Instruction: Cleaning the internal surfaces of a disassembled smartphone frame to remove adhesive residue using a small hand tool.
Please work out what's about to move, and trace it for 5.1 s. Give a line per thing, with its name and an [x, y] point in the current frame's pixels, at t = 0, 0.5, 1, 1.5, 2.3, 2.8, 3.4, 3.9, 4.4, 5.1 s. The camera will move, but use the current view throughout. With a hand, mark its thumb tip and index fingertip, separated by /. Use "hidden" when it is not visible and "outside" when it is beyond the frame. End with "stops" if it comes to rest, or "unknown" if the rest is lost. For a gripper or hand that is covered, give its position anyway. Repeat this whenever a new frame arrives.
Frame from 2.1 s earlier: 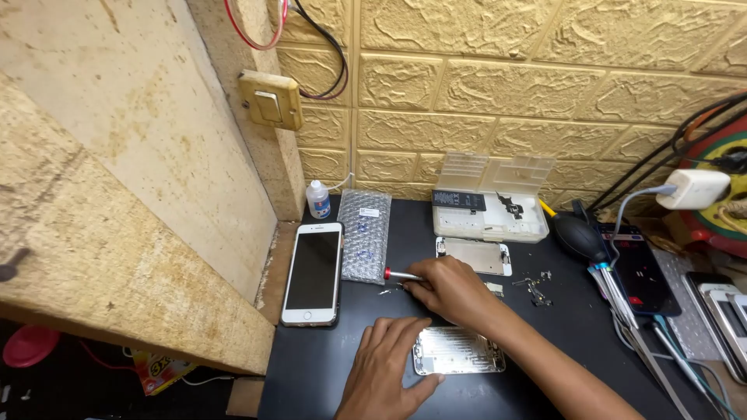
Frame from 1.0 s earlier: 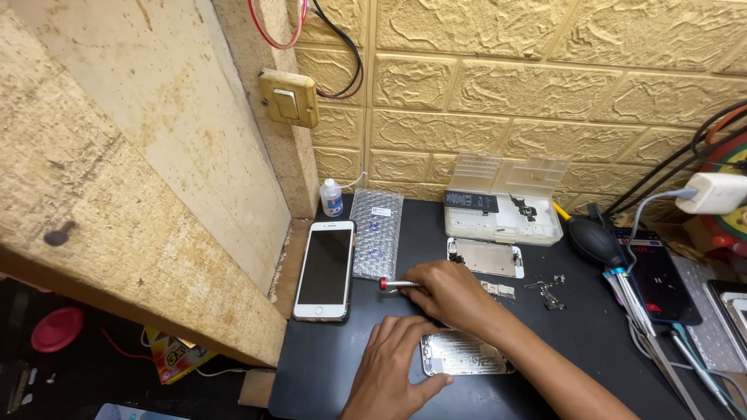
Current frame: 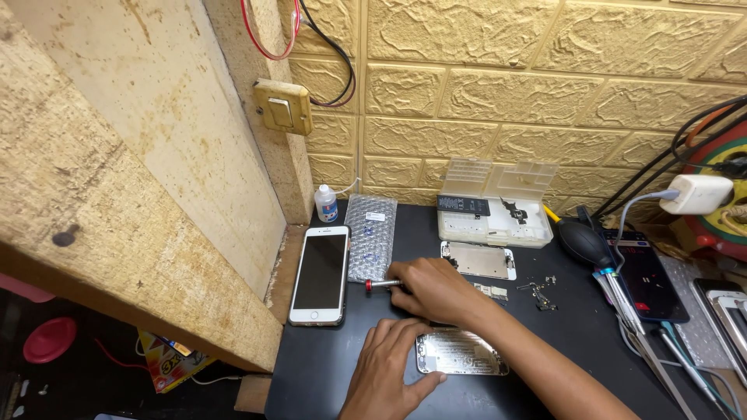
silver precision screwdriver with red cap: [392, 282] [452, 271] [477, 311] [479, 313] [495, 315] [477, 330] [458, 339] [485, 321] [469, 331] [461, 333]
silver smartphone rear frame: [461, 351] [463, 349] [468, 353] [472, 353] [476, 354] [464, 356] [453, 356] [463, 353] [458, 355] [456, 356]
left hand: [442, 375]/[433, 332] [445, 373]/[433, 327] [451, 337]/[446, 314] [460, 320]/[458, 323] [467, 323]/[469, 324] [442, 337]/[448, 320] [432, 338]/[442, 316] [437, 332]/[444, 318] [440, 331]/[444, 323] [432, 338]/[443, 322]
right hand: [397, 291]/[394, 286] [448, 281]/[446, 285] [467, 317]/[468, 322] [471, 320]/[467, 321] [467, 322]/[477, 339] [461, 340]/[460, 343] [457, 349]/[452, 337] [471, 323]/[467, 322] [464, 340]/[451, 329] [456, 341]/[449, 330]

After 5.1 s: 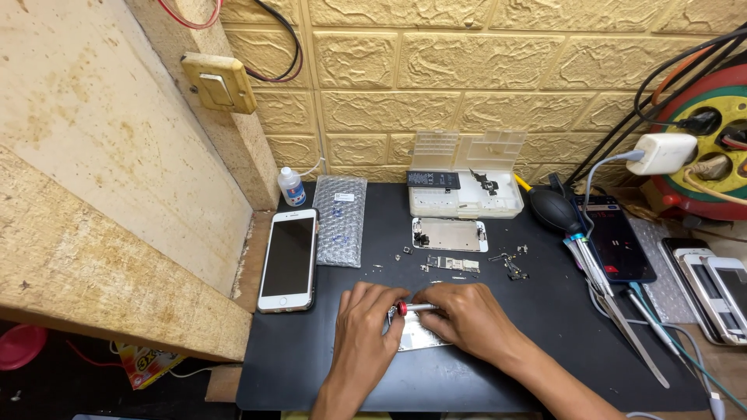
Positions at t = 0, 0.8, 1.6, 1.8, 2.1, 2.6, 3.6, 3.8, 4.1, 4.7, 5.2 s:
silver precision screwdriver with red cap: [428, 307] [451, 291] [418, 322] [414, 312] [431, 250] [398, 253] stops
left hand: [398, 313]/[408, 297] [402, 307]/[408, 295] [395, 331]/[397, 321] [391, 326]/[387, 322] [386, 325]/[386, 324] stops
right hand: [423, 314]/[417, 304] [443, 297]/[426, 288] [415, 327]/[409, 318] [407, 323]/[397, 303] [427, 258]/[424, 250] [392, 258]/[408, 251] [398, 258]/[413, 228] stops

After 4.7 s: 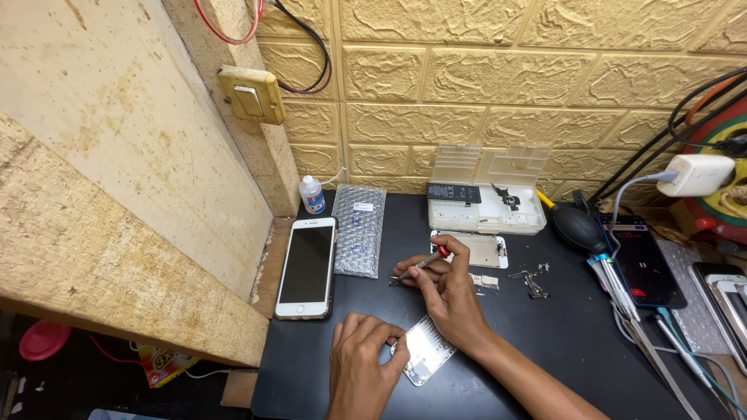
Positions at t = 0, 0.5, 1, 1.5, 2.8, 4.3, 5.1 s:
right hand: [414, 272]/[429, 244] [415, 271]/[430, 244] [417, 270]/[431, 243] [416, 271]/[430, 244] [415, 272]/[429, 243] [412, 274]/[427, 251] [406, 278]/[419, 255]

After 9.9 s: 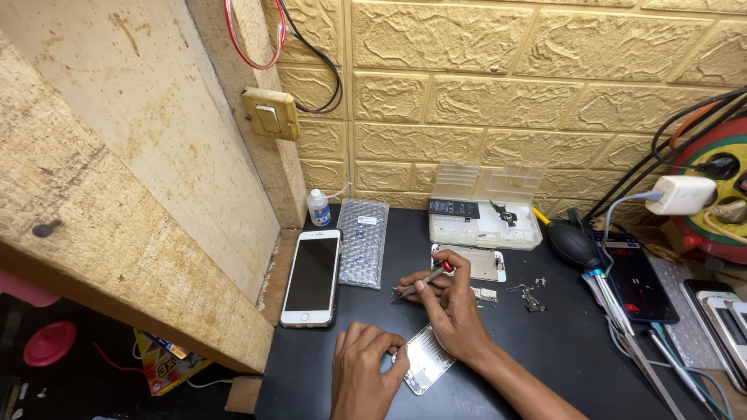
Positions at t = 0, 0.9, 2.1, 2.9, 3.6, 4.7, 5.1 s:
silver precision screwdriver with red cap: [423, 282] [423, 284] [478, 319] stops
right hand: [420, 286]/[430, 261] [421, 285]/[432, 261] [482, 322]/[492, 317] stops

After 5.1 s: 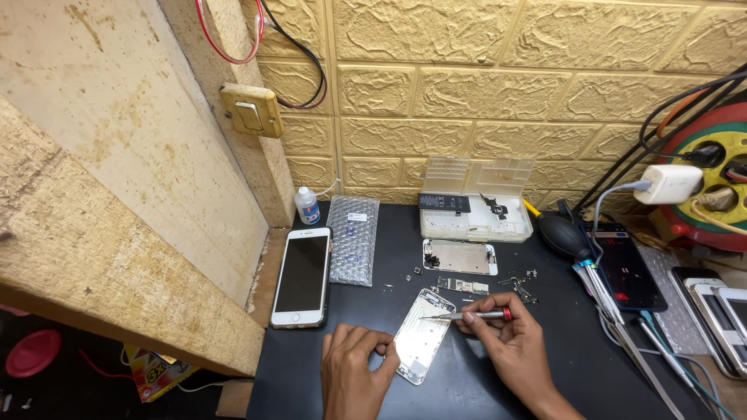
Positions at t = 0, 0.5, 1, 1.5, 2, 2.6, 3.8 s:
silver precision screwdriver with red cap: [465, 316] [466, 317] [519, 327] [520, 328] [521, 328] [522, 329] [454, 348]
right hand: [468, 318]/[482, 316] [470, 319]/[484, 315] [528, 326]/[539, 312] [527, 328]/[537, 312] [527, 328]/[538, 314] [527, 329]/[539, 315] [453, 352]/[468, 359]

